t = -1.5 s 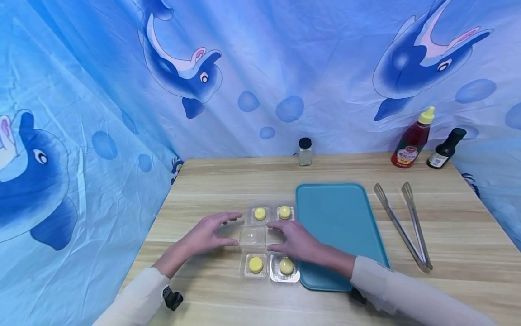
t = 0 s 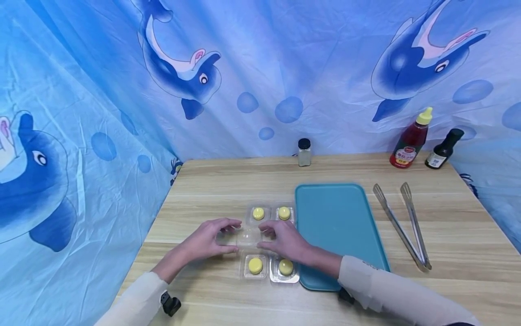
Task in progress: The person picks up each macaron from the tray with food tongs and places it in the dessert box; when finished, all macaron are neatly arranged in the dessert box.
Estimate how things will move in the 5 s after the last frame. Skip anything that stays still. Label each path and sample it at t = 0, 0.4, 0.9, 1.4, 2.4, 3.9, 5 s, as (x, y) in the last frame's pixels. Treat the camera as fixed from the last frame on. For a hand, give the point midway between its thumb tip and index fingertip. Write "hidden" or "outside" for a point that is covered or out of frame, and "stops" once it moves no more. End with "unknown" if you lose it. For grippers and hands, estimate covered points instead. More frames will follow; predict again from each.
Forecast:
clear plastic dessert box lid: (248, 236) (250, 232) (258, 224) (263, 224) (262, 218) (258, 238) (255, 263)
left hand: (234, 239) (235, 235) (244, 225) (248, 222) (249, 220) (248, 243) (243, 267)
right hand: (253, 239) (253, 235) (264, 218) (270, 221) (268, 219) (260, 243) (255, 266)

